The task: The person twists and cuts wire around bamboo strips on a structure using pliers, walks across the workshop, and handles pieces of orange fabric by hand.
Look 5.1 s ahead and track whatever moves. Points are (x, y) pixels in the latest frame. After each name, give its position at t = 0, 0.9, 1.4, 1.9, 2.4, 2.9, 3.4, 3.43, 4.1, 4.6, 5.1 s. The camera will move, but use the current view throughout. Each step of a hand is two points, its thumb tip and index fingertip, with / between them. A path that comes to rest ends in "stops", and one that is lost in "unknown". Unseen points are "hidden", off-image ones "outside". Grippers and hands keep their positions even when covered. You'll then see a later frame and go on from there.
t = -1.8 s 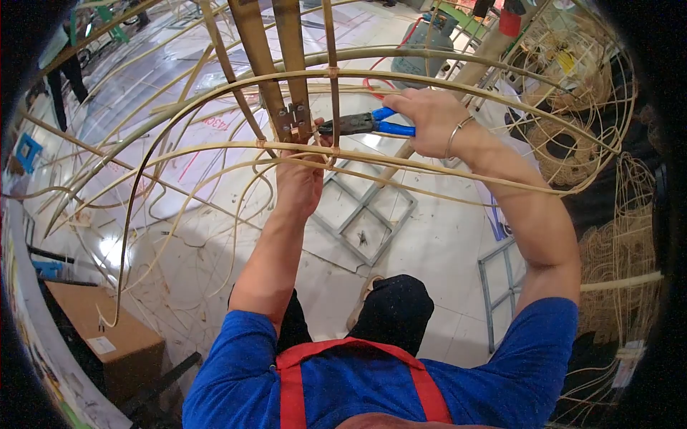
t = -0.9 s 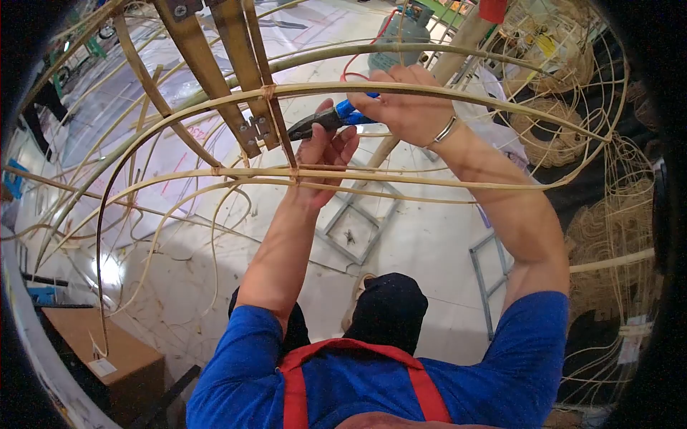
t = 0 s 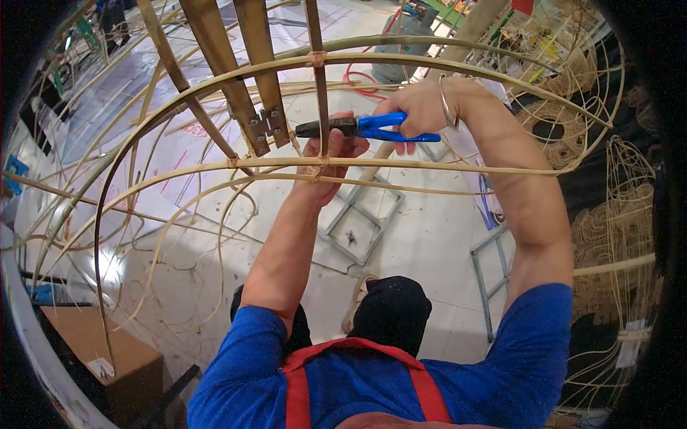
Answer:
blue-handled pliers: (359, 127) (356, 130) (354, 135) (349, 129) (343, 118) (365, 127) (349, 137) (348, 136) (357, 131) (349, 129) (350, 130)
left hand: (334, 131)/(346, 115) (331, 130)/(348, 118) (328, 136)/(346, 115) (325, 142)/(343, 126) (305, 139)/(325, 127) (321, 139)/(335, 125) (313, 131)/(323, 126) (314, 131)/(323, 127) (314, 135)/(326, 136) (303, 137)/(312, 144) (302, 140)/(314, 137)
right hand: (405, 137)/(387, 135) (402, 135)/(380, 133) (397, 151)/(375, 135) (394, 127)/(375, 113) (391, 99)/(362, 83) (410, 146)/(383, 132) (395, 163)/(382, 133) (394, 160)/(381, 127) (401, 137)/(388, 105) (396, 129)/(385, 97) (395, 151)/(383, 114)

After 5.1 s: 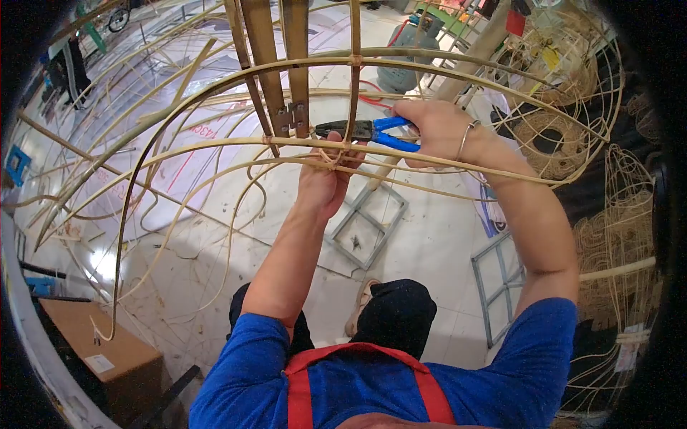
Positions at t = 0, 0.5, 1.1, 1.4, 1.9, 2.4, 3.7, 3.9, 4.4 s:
left hand: (327, 137)/(337, 135) (321, 130)/(346, 131) (329, 124)/(351, 128) (333, 125)/(354, 123) (342, 126)/(359, 123) (333, 126)/(356, 123) (330, 135)/(335, 123) (330, 134)/(337, 123) (330, 140)/(339, 130)
right hand: (412, 149)/(402, 117) (405, 125)/(396, 107) (409, 132)/(402, 113) (403, 149)/(402, 115) (399, 153)/(407, 140) (396, 160)/(397, 140) (403, 149)/(406, 136) (392, 142)/(392, 154) (394, 156)/(397, 129)

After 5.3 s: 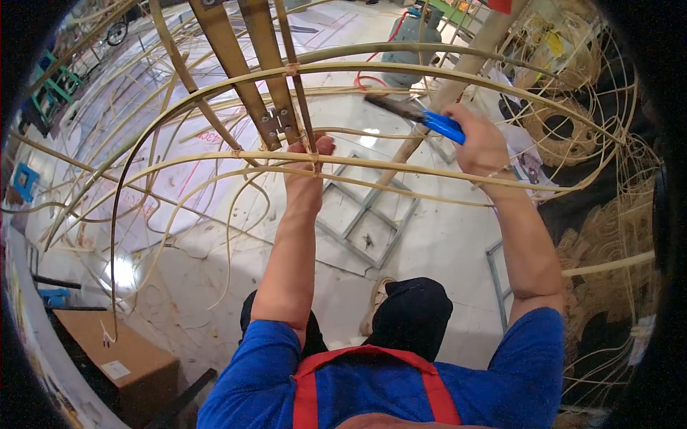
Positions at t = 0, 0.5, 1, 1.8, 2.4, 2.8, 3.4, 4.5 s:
blue-handled pliers: (422, 117) (452, 234) (351, 272) (325, 180) (317, 179) (319, 174) (315, 177) (323, 178)
left hand: (324, 136)/(321, 135) (308, 140)/(291, 123) (285, 139)/(284, 131) stops
right hand: (459, 133)/(448, 113) (486, 235)/(485, 215) (387, 285)/(364, 273) (343, 221)/(331, 174) (329, 218)/(328, 169) (327, 211)/(329, 165) (324, 217)/(325, 168) (340, 222)/(324, 173)

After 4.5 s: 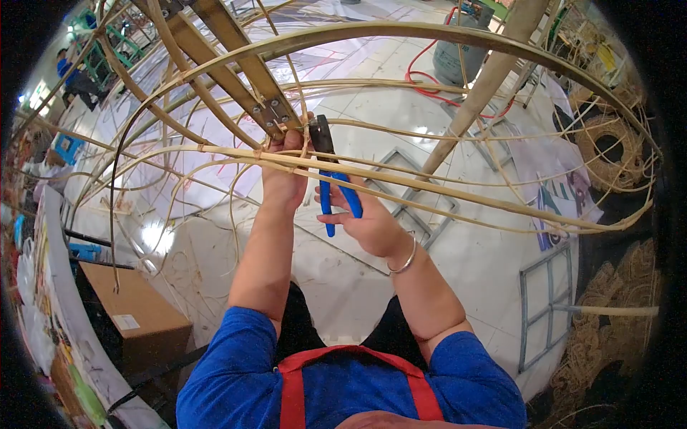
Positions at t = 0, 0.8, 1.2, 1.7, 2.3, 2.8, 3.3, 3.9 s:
blue-handled pliers: (330, 172) (341, 173) (341, 172) (353, 215) (415, 298) (396, 86) (351, 88) (377, 113)
right hand: (343, 219)/(332, 167) (354, 222)/(340, 170) (349, 224)/(339, 173) (362, 249)/(347, 214) (458, 333)/(408, 270) (440, 97)/(404, 60) (391, 80)/(346, 58) (415, 138)/(394, 116)

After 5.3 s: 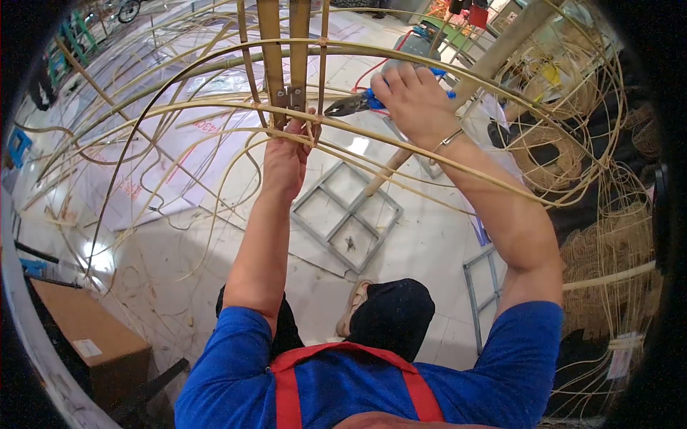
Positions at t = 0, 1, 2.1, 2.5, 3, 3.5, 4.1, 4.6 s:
blue-handled pliers: (370, 100) (362, 91) (371, 117) (403, 254) (329, 136) (318, 129) (317, 129) (339, 172)
right hand: (391, 99)/(385, 82) (374, 86)/(336, 60) (404, 118)/(395, 92) (417, 263)/(409, 244) (336, 157)/(318, 133) (330, 148)/(303, 123) (324, 140)/(305, 134) (339, 190)/(327, 170)

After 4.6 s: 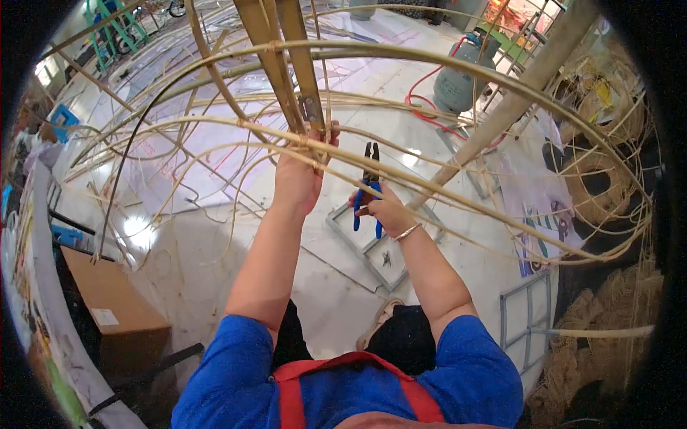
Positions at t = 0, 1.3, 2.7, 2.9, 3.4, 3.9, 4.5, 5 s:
blue-handled pliers: (369, 188) (380, 269) (349, 143) (348, 144) (348, 142) (343, 140) (352, 219) (352, 282)
left hand: (311, 131)/(317, 123) (311, 127)/(312, 118) (315, 131)/(314, 124) (317, 131)/(315, 124) (318, 132)/(318, 127) (315, 132)/(316, 128) (295, 145)/(293, 130) (310, 136)/(306, 123)
right hand: (367, 207)/(357, 185) (392, 291)/(373, 274) (344, 154)/(322, 135) (343, 153)/(319, 133) (342, 148)/(325, 141) (338, 156)/(323, 138) (355, 246)/(342, 229) (350, 304)/(341, 285)

